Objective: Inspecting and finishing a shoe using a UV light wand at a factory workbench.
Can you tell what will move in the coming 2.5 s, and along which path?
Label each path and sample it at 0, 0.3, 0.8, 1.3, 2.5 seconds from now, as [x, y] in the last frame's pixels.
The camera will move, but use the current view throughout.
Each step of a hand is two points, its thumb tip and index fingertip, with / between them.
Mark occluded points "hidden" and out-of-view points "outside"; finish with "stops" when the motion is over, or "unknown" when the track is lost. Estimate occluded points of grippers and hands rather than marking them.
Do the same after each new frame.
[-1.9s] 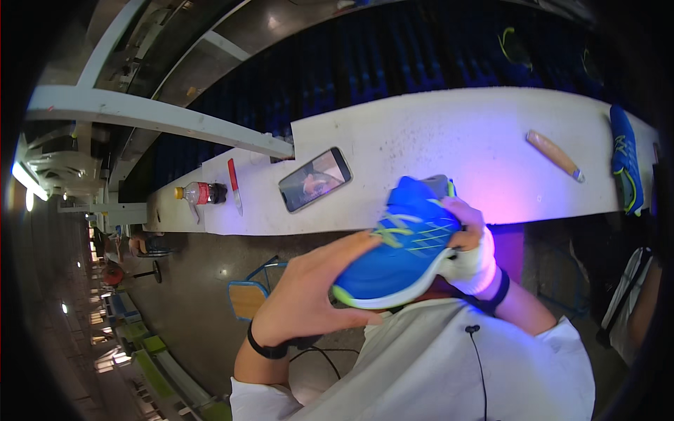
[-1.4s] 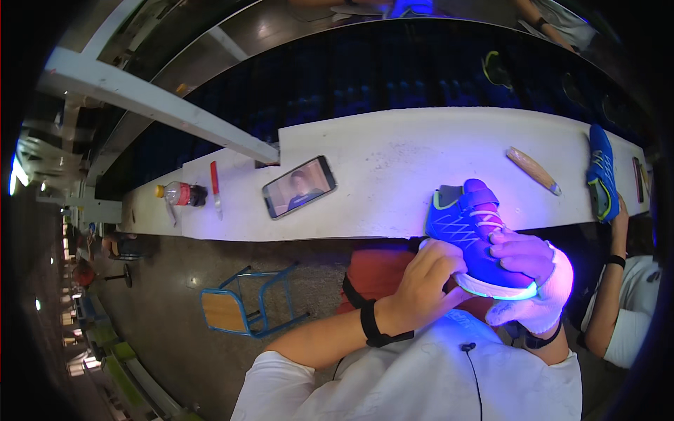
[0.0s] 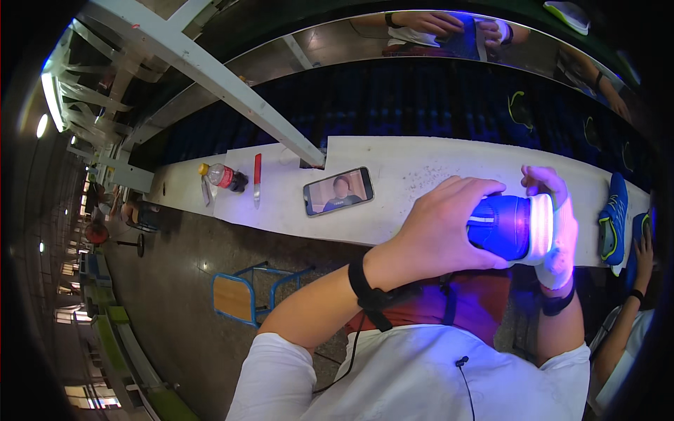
blue sneaker with white sole: [505, 227] [502, 215] [488, 200] [547, 268] hidden
left hand: [493, 263]/[504, 191] [483, 256]/[480, 192] [490, 223]/[477, 175] [531, 299]/[541, 246] [432, 313]/[434, 264]
right hand: [560, 254]/[531, 170] [553, 193]/[528, 182] [502, 158]/[490, 153] [575, 257]/[547, 222] unknown

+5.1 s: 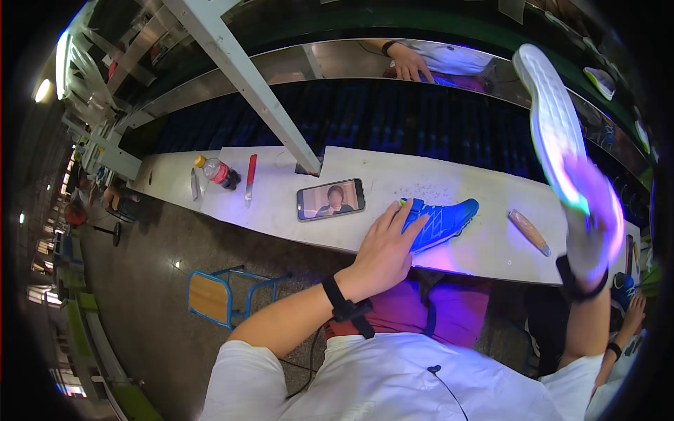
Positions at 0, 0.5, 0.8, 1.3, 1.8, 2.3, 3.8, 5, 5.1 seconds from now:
blue shoe upper: [440, 221] [472, 212] [474, 239] [488, 258] [489, 262] [467, 252] [480, 262] [493, 230] [457, 229]
white and lime shoe sole: [554, 124] [522, 275] [515, 292] [448, 308] [426, 325] [388, 306] [480, 310] [461, 261] [479, 248]
left hand: [413, 253]/[421, 214] [479, 229]/[469, 205] [472, 263]/[470, 233] [451, 320]/[436, 295] [440, 323]/[417, 306] [401, 285]/[408, 267] [445, 309]/[453, 280] [443, 265]/[463, 209] [458, 269]/[485, 203]
right hand: [565, 191]/[575, 160] [546, 297]/[548, 277] [530, 305]/[536, 279] [464, 316]/[487, 299] [445, 322]/[471, 309] [423, 296]/[438, 286] [473, 334]/[499, 278] [517, 255]/[502, 254] [519, 254]/[506, 227]

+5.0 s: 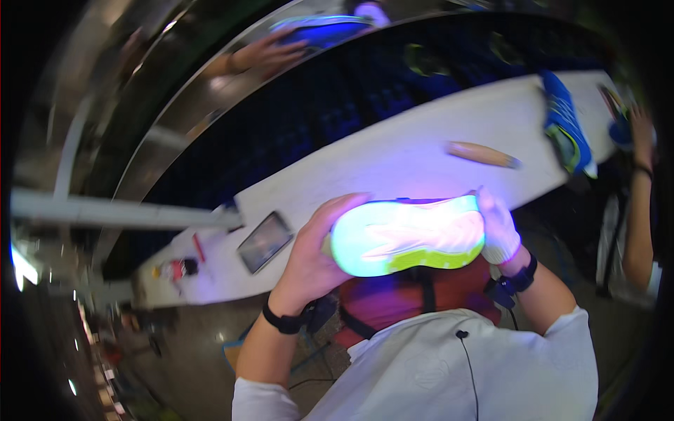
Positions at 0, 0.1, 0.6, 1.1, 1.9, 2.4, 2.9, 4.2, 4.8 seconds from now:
blue shoe upper: [409, 202] [356, 237] [349, 212] [421, 196] [366, 259] [384, 260] hidden hidden hidden
white and lime shoe sole: [409, 236] [408, 224] [402, 184] [441, 172] [388, 280] [405, 299] hidden hidden hidden
blue shoe upper: [425, 60] [425, 60] [425, 60] [425, 60] [425, 60] [425, 60] [425, 60] [353, 204] [391, 205]
white and lime shoe sole: hidden hidden hidden hidden hidden outside outside outside [489, 215]
left hand: [377, 265]/[363, 198] [388, 269]/[371, 188] [380, 245]/[347, 188] [441, 227]/[392, 179] [372, 317]/[332, 259] [382, 331]/[329, 272] [361, 305]/[324, 265] [334, 209]/[324, 194] [414, 213]/[384, 178]
right hand: [468, 198]/[455, 198] [457, 214]/[437, 176] [415, 131]/[384, 142] [440, 157]/[408, 155] [419, 271]/[409, 221] [439, 220]/[436, 193] unknown

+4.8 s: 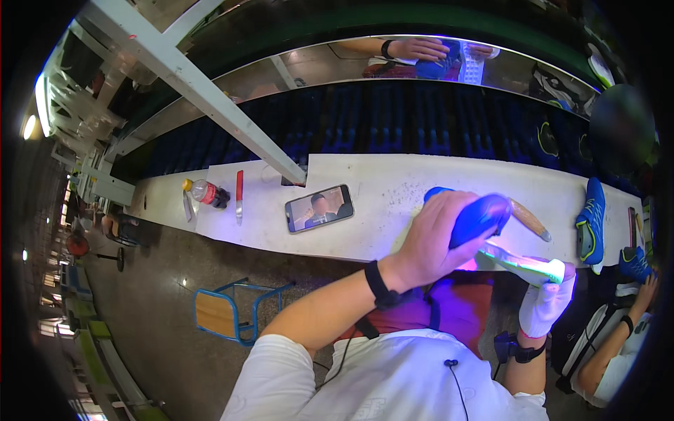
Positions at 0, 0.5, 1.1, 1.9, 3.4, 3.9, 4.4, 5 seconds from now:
blue shoe upper: [474, 218] [463, 245] [455, 271] [422, 256] [476, 267] [493, 265] [466, 253] [471, 233]
white and lime shoe sole: [521, 263] [473, 288] [457, 317] [409, 296] [483, 308] [502, 295] [459, 275] [504, 224]
left hand: [483, 232]/[474, 197] [447, 292]/[445, 277] [446, 331]/[423, 310] [411, 325]/[410, 275] [447, 309]/[451, 278] [482, 300]/[473, 281] [431, 270]/[438, 243] [479, 276]/[475, 204]
right hand: [552, 286]/[551, 267] [480, 301]/[492, 280] [450, 324]/[481, 307] [415, 297]/[430, 282] [473, 337]/[497, 285] [498, 311]/[518, 273] [480, 299]/[494, 261] [506, 238]/[482, 208]

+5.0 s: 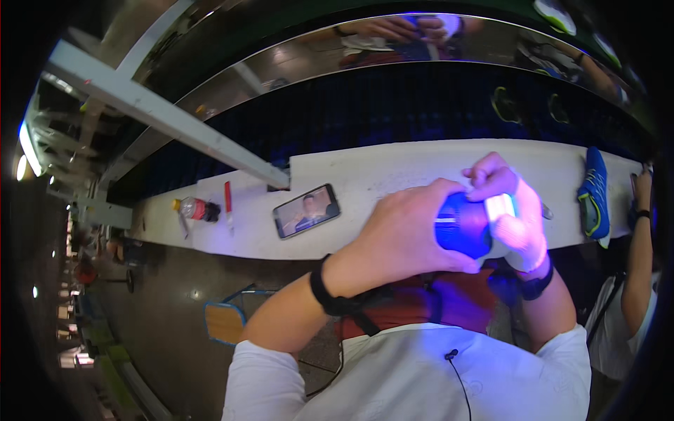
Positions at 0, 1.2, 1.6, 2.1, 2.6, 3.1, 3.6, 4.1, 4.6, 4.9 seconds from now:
blue shoe upper: [463, 224] [509, 270] [427, 258] [399, 260] [400, 261] [414, 263] [571, 107] hidden hidden hidden
white and lime shoe sole: [499, 210] [527, 263] [425, 297] [413, 286] [414, 290] [434, 291] [536, 157] hidden hidden hidden
blue shoe upper: [505, 105] [505, 105] [505, 105] [505, 105] [505, 105] [505, 105] [505, 105] [505, 105] [460, 95] [448, 96]
left hand: [475, 271]/[464, 192] [499, 297]/[509, 245] [411, 334]/[431, 249] [383, 291]/[362, 253] [389, 291]/[366, 256] [399, 292]/[382, 261] [423, 322]/[400, 249] [379, 292]/[361, 255] [489, 113]/[460, 103] [467, 97]/[454, 102]
right hand: [500, 231]/[473, 196] [534, 272]/[508, 238] [445, 296]/[467, 236] [429, 284]/[438, 241] [436, 280]/[440, 243] [461, 276]/[456, 247] [581, 184]/[578, 154] outside outside/[502, 6] outside

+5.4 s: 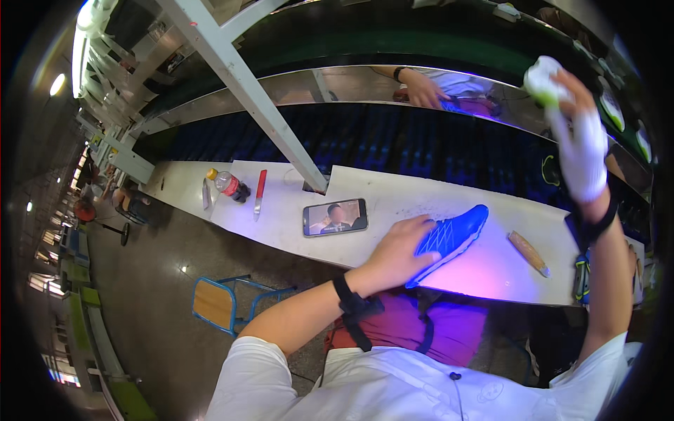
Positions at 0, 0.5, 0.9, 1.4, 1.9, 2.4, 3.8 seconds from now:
blue shoe upper: [451, 238] [480, 222] [468, 267] [461, 280] [459, 288] [426, 282] [468, 287]
white and lime shoe sole: [546, 82] [525, 287] [509, 315] [460, 320] [449, 331] [412, 318] [476, 324]
left hand: [435, 257]/[434, 227] [487, 240]/[476, 219] [470, 295]/[468, 276] [450, 334]/[437, 306] [446, 341]/[431, 317] [412, 318]/[409, 288] [436, 326]/[451, 297]
right hand: [555, 108]/[558, 101] [551, 299]/[559, 286] [523, 331]/[535, 308] [464, 330]/[485, 315] [445, 343]/[473, 324] [423, 310]/[438, 304] [456, 355]/[491, 298]

